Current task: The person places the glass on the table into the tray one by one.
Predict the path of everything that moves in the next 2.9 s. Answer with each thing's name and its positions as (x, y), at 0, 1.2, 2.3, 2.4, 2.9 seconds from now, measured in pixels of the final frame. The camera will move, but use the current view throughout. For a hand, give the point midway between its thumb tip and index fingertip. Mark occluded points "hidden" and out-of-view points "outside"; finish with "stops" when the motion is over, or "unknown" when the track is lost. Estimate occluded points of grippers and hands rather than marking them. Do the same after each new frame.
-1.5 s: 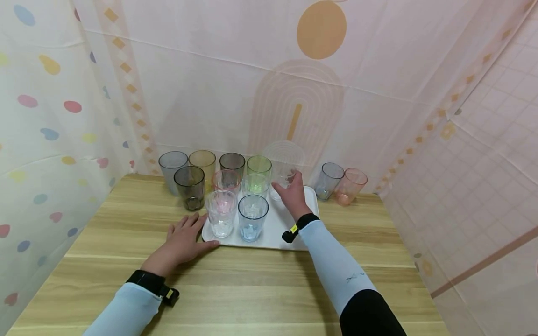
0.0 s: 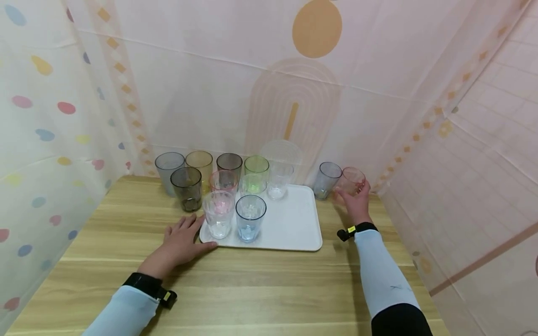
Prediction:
pink glass: (350, 185) (326, 205) (280, 197) stops
right hand: (337, 182) (315, 201) (268, 196) stops

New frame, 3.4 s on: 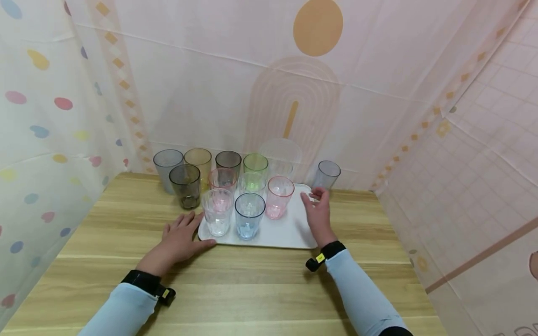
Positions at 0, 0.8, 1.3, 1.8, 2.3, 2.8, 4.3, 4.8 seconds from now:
light blue glass with dark rim: (325, 177) (326, 178) (331, 182) (324, 204) (291, 219) (280, 221) stops
right hand: (295, 190) (315, 173) (319, 176) (314, 199) (281, 214) (268, 215) (292, 242) (294, 260)

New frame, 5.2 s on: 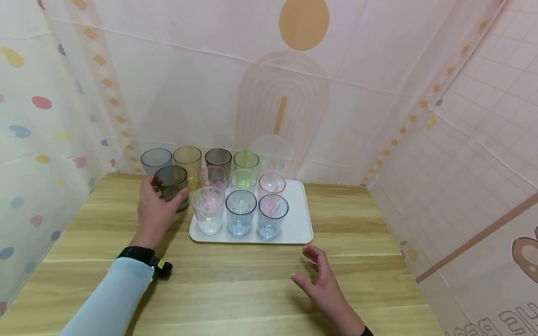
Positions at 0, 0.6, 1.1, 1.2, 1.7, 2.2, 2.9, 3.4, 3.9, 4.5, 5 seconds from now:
dark smoky glass: (172, 188) (168, 222) (243, 261) (254, 265) (270, 266) (307, 240) (302, 179) (296, 174) stops
left hand: (160, 182) (157, 218) (229, 259) (241, 263) (250, 264) (198, 254) (181, 255) (180, 254) (180, 251) (177, 245) (178, 240)
right hand: (286, 258) (277, 258) (253, 266) (249, 269) (253, 265) (291, 237) (288, 178) (283, 172) (282, 173) (287, 177) (299, 220)

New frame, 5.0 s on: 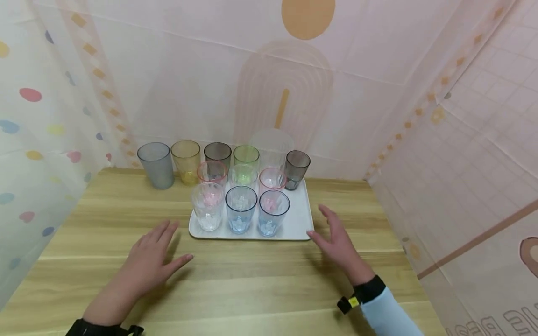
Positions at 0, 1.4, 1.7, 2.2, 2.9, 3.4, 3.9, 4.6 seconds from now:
frosted gray-blue glass: (156, 165) (157, 166) (152, 172) (156, 212) (242, 260) (266, 267) (291, 258) (310, 196)
left hand: (176, 238) (143, 159) (138, 165) (143, 207) (229, 259) (250, 267) (183, 247) (172, 244)
right hand: (301, 217) (285, 247) (285, 247) (284, 249) (256, 262) (249, 267) (273, 256) (294, 194)

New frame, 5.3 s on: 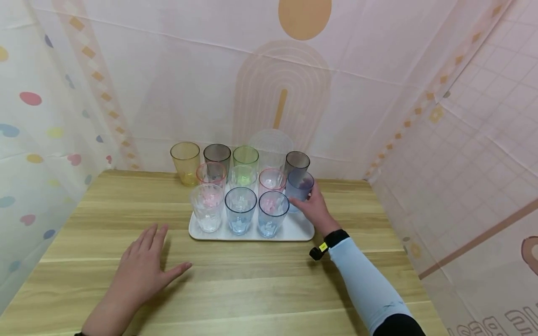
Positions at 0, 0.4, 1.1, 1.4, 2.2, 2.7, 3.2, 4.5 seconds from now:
amber yellow glass: (187, 163) (187, 163) (187, 163) (187, 163) (185, 166) (157, 193) (181, 255) (303, 237)
left hand: (169, 243) (167, 241) (142, 172) (155, 160) (171, 156) (144, 184) (171, 245) (207, 257)
right hand: (285, 186) (291, 188) (301, 242) (292, 258) (289, 266) (288, 263) (279, 266) (284, 232)

